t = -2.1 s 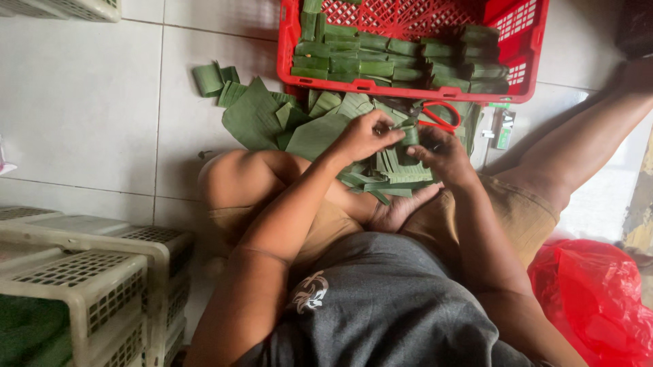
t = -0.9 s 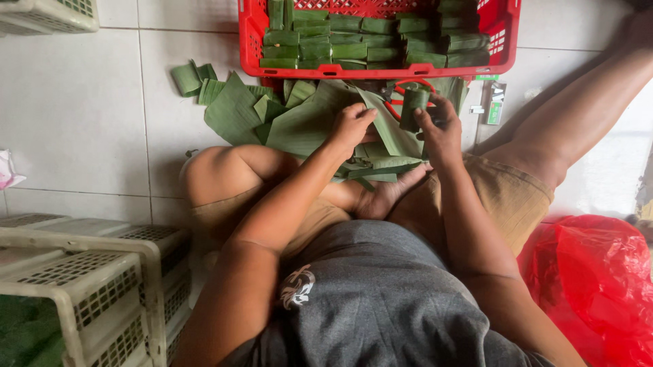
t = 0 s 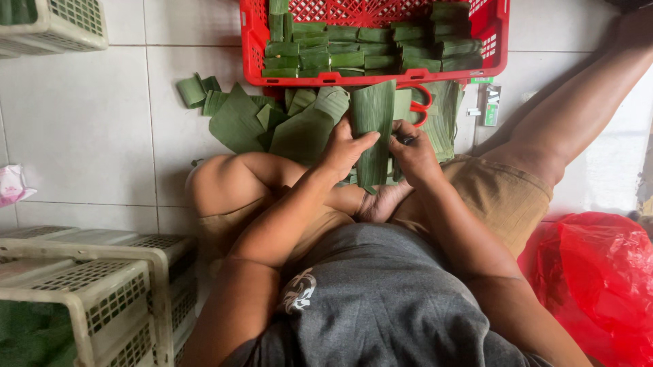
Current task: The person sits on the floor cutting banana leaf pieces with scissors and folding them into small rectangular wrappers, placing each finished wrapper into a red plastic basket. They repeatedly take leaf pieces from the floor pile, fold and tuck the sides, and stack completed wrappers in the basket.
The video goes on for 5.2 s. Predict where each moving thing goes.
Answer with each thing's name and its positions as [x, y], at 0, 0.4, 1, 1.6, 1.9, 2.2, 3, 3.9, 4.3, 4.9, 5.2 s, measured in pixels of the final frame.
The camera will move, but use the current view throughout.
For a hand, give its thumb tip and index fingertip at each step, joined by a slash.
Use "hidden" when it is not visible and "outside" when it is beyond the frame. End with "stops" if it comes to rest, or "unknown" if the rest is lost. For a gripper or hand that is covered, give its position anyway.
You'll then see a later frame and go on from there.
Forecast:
banana leaf wrapper sheet: [373, 133] [368, 119] [371, 151] [372, 192] [365, 198] [366, 212] [372, 215] [350, 200] [345, 212] [341, 223] [346, 206]
small teal stapler: [404, 139] [386, 139] [395, 154] [392, 180] [391, 195] [392, 206] hidden [386, 211] [384, 193] [374, 194] [386, 173]
left hand: [377, 133]/[373, 113] [373, 130]/[373, 110] [370, 139]/[364, 119] [366, 165]/[367, 154] [353, 165]/[356, 161] [355, 179]/[357, 170] [364, 177]/[368, 172] [347, 164]/[359, 171] [360, 175]/[361, 179] [364, 182]/[360, 183] [356, 169]/[360, 177]
right hand: [385, 135]/[384, 129] [376, 143]/[380, 115] [380, 151]/[382, 139] [374, 162]/[373, 162] [372, 161]/[368, 163] [375, 170]/[374, 168] [382, 185]/[380, 177] [384, 185]/[371, 181] [380, 208]/[378, 172] [367, 206]/[376, 187] [381, 185]/[381, 157]

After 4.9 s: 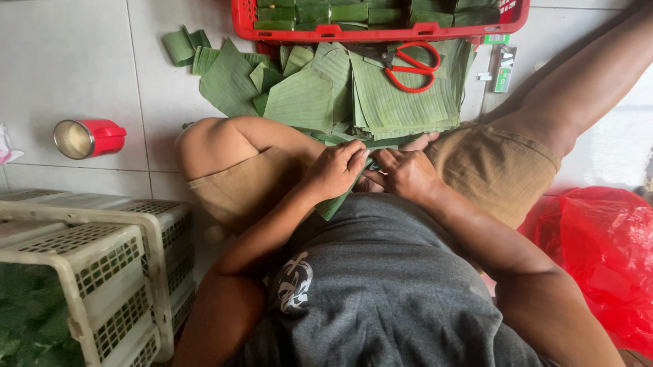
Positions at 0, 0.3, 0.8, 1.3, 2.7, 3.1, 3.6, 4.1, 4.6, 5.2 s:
banana leaf wrapper sheet: [341, 194] [346, 177] [365, 125] [374, 180] [369, 197] [371, 189] [356, 178] [354, 180] [349, 177] [121, 154]
small teal stapler: [375, 165] [389, 144] [409, 145] [406, 157] hidden hidden [381, 171] [375, 170] [372, 163] [425, 134]
left hand: [365, 153]/[361, 154] [357, 139]/[361, 147] [360, 147]/[356, 104] [375, 180]/[373, 135] [374, 180]/[366, 168] [371, 155]/[375, 158] [360, 146]/[362, 149] [365, 152]/[363, 149] [363, 147]/[362, 147] [88, 173]/[112, 134]
right hand: [368, 177]/[378, 158] [383, 156]/[384, 126] [393, 150]/[396, 124] [392, 160]/[395, 140] [379, 176]/[380, 167] [388, 158]/[387, 158] [372, 181]/[378, 145] [368, 181]/[375, 152] [367, 172]/[374, 153] [428, 129]/[417, 120]

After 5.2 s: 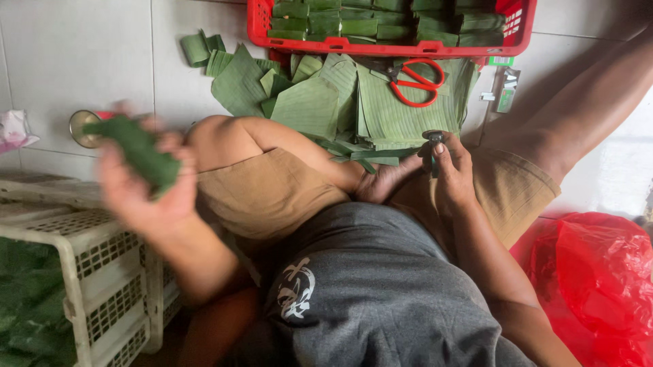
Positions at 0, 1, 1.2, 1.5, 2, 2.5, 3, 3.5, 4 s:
small teal stapler: [434, 151] [422, 156] [411, 134] [388, 120] [416, 120] [419, 126] [403, 134] hidden hidden
rounded banana leaf piece: [306, 108] [327, 113] [336, 105] [342, 111] [367, 99] [389, 107] [384, 118] [383, 129] [385, 120]
left hand: [104, 167]/[131, 131] [315, 91]/[312, 84] [316, 87]/[312, 75] [316, 80]/[314, 60] [326, 64]/[337, 60] [374, 98]/[376, 83] [379, 114]/[377, 113] [384, 114]/[376, 123] [382, 106]/[393, 107]
right hand: [438, 146]/[427, 138] [412, 145]/[409, 144] [392, 132]/[397, 117] [367, 119]/[376, 110] [395, 114]/[394, 110] [403, 119]/[402, 108] [392, 130]/[403, 111] [493, 50]/[487, 42] [510, 49]/[518, 30]

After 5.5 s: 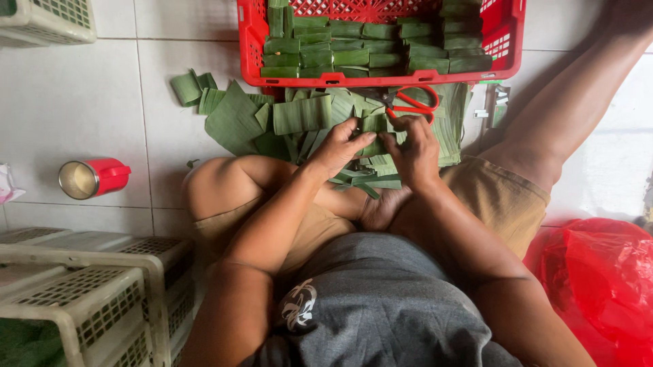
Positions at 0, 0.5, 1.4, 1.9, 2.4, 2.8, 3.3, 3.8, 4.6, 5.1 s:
small teal stapler: [399, 138] [406, 134] [416, 129] [431, 146] [416, 158] [418, 154] [404, 141] [397, 146] [390, 161] [390, 171]
rounded banana leaf piece: [373, 135] [362, 132] [396, 116] [419, 112] [401, 128] [410, 118] hidden hidden hidden hidden
banana leaf wrapper sheet: hidden hidden [383, 139] [389, 129] [374, 123] [367, 124] [379, 138] [369, 135] [362, 160] [364, 195]
wide ribbed banana leaf sheet: hidden hidden hidden hidden hidden [391, 163] [367, 127] stops
left hand: [370, 136]/[374, 131] [353, 126]/[365, 122] [354, 127]/[352, 134] [371, 118]/[375, 119] [343, 122]/[351, 105] [345, 123]/[347, 114] [361, 128]/[363, 101] [365, 140]/[363, 126] [362, 149]/[357, 133] [357, 159]/[359, 157]
right hand: [382, 139]/[392, 128] [370, 146]/[373, 125] [399, 117]/[397, 110] [430, 111]/[429, 108] [411, 129]/[406, 120] [415, 123]/[416, 111] [378, 137]/[386, 128] [381, 138]/[381, 126] [373, 157]/[376, 140] [373, 159]/[372, 160]

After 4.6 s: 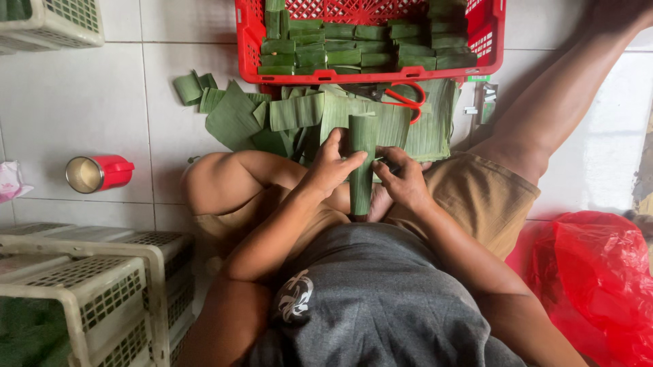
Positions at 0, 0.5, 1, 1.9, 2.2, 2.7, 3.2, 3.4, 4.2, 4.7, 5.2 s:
small teal stapler: [391, 166] [391, 176] [392, 185] [399, 189] [401, 190] [384, 196] [375, 194] [371, 190] [390, 188] [404, 193] hidden
banana leaf wrapper sheet: [361, 163] [366, 197] [368, 213] [370, 212] [360, 199] [346, 213] [339, 226] [340, 221] [358, 156] [370, 211] [367, 227]
left hand: [363, 154]/[358, 138] [358, 164]/[361, 162] [359, 177]/[362, 171] [371, 176]/[368, 174] [357, 163]/[371, 171] [364, 178]/[363, 181] [365, 184]/[364, 182] [361, 178]/[359, 179] [369, 172]/[360, 149] [368, 186]/[370, 181] [359, 201]/[363, 195]
right hand: [374, 162]/[377, 145] [374, 164]/[373, 165] [374, 183]/[374, 174] [380, 176]/[382, 171] [390, 170]/[388, 169] [377, 211]/[382, 175] [370, 207]/[379, 187] [367, 201]/[377, 182] [380, 192]/[383, 175] [383, 187]/[384, 184] [374, 212]/[374, 194]

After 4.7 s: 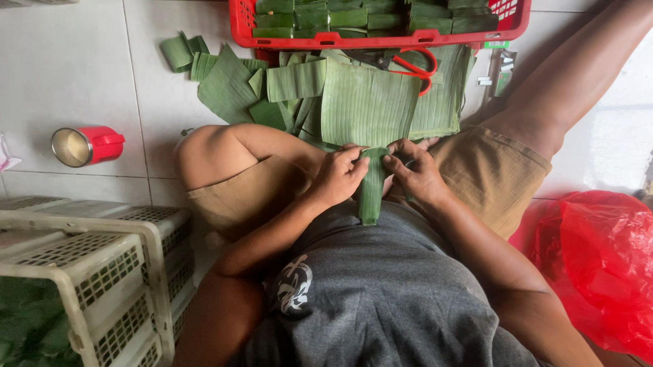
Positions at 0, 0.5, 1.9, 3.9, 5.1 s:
small teal stapler: [407, 167] hidden [391, 187] [414, 111] [424, 122]
banana leaf wrapper sheet: [371, 186] [368, 201] [360, 176] hidden hidden
wide ribbed banana leaf sheet: [368, 104] [368, 104] [368, 104] [364, 101] [408, 92]
small curled banana leaf strip: [296, 81] [296, 81] [296, 81] [296, 81] [323, 93]
left hand: [369, 159]/[372, 154] [360, 175]/[365, 169] [361, 143]/[369, 149] unknown
right hand: [385, 160]/[386, 158] [375, 186]/[375, 168] [387, 164]/[382, 158] [401, 112]/[413, 103] [410, 109]/[406, 101]

